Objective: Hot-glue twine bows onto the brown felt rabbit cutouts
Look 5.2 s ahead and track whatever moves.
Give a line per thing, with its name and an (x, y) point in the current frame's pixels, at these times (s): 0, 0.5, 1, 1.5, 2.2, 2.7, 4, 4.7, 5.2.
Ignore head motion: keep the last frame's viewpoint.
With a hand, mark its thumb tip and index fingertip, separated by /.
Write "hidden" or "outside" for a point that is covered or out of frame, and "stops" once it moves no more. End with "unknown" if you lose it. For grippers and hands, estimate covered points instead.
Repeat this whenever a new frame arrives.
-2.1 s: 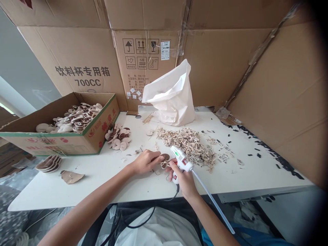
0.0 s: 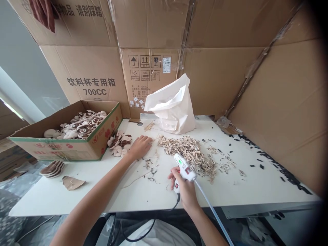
brown felt rabbit cutout: (149, 141) (147, 141) (165, 149) (167, 152) stops
left hand: (151, 144)/(153, 142) (148, 137)/(149, 139) (166, 151)/(164, 146) (169, 154)/(167, 149) (169, 155)/(167, 151) stops
right hand: (173, 168)/(174, 172) (173, 169)/(175, 172) (177, 168)/(176, 172) (175, 169)/(173, 177) (174, 170)/(175, 176) (174, 171)/(175, 177) (174, 172)/(174, 178) (174, 172)/(175, 178) (174, 171)/(175, 176)

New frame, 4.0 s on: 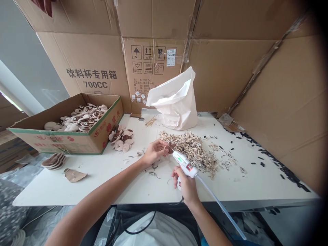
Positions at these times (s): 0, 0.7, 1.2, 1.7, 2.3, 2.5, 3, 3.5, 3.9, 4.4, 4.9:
brown felt rabbit cutout: (171, 148) (170, 147) (170, 146) (166, 144) (166, 162) stops
small twine bow: hidden hidden hidden hidden hidden hidden hidden (152, 145) (160, 154) (158, 151) (157, 153)
left hand: (170, 149)/(167, 146) (170, 149)/(167, 147) (169, 149)/(166, 146) (165, 144)/(161, 144) (161, 153)/(159, 155) (151, 153)/(152, 154) (140, 157)/(141, 155) (149, 148)/(150, 148) (159, 155)/(158, 154) (158, 150)/(157, 149) (157, 148)/(158, 148)
right hand: (175, 166)/(176, 173) (175, 166)/(176, 172) (176, 166)/(176, 170) (179, 164)/(177, 170) (180, 163)/(179, 169) (179, 164)/(179, 170) (179, 163)/(179, 169) (182, 165)/(180, 168) (182, 165)/(180, 167) (179, 163)/(177, 166) (178, 163)/(177, 166)

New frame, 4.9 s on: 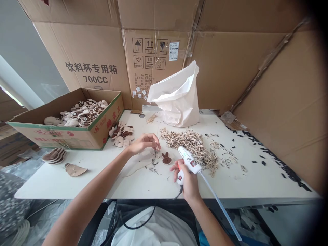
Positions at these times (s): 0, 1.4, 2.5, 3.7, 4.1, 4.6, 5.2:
small twine bow: (158, 150) (170, 161) (171, 164) (170, 167) (170, 165) stops
left hand: (158, 145)/(159, 145) (168, 159)/(168, 159) (169, 166)/(172, 164) (159, 152)/(155, 157) (169, 167)/(170, 163) (170, 163)/(170, 164) (170, 164)/(171, 164)
right hand: (179, 160)/(177, 163) (173, 162)/(174, 164) (171, 163)/(172, 164) stops

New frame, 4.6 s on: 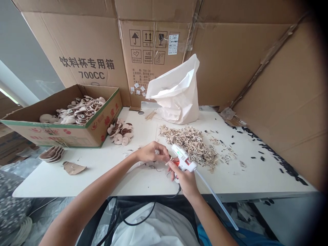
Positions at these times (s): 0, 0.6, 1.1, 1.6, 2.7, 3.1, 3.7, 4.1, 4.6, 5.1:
left hand: (170, 160)/(170, 161) (170, 161)/(170, 160) (170, 161)/(169, 161) (170, 159)/(168, 159) (159, 146)/(157, 149) (169, 163)/(170, 158) (169, 162)/(170, 161) (169, 161)/(169, 161) (168, 163)/(169, 161) (165, 154)/(166, 155)

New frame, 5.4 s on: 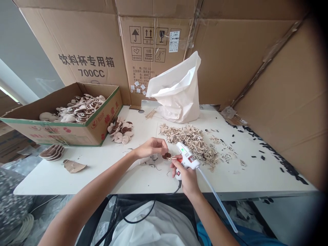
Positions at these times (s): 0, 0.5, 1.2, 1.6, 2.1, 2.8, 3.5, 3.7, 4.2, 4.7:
left hand: (168, 151)/(166, 152) (170, 159)/(172, 158) (165, 145)/(164, 147) (163, 148)/(154, 148) (172, 161)/(170, 158) (170, 158)/(171, 158) (169, 157)/(170, 158) (169, 158)/(170, 158) (164, 144)/(164, 145) (170, 156)/(172, 155)

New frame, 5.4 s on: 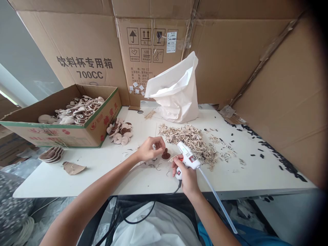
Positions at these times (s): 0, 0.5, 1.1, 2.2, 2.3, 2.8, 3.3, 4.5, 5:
white hot glue gun: (188, 156) (189, 156) (189, 156) (187, 156) (184, 158) (182, 158) stops
small twine bow: (172, 159) (172, 159) (172, 158) (168, 142) stops
left hand: (163, 149)/(164, 149) (160, 148)/(159, 149) (158, 136)/(157, 131) (168, 141)/(165, 144) (166, 141)/(164, 144) stops
right hand: (174, 157)/(176, 159) (175, 156)/(177, 159) (175, 156)/(177, 159) (174, 156)/(175, 159) (172, 157)/(173, 160) (170, 159)/(171, 163) stops

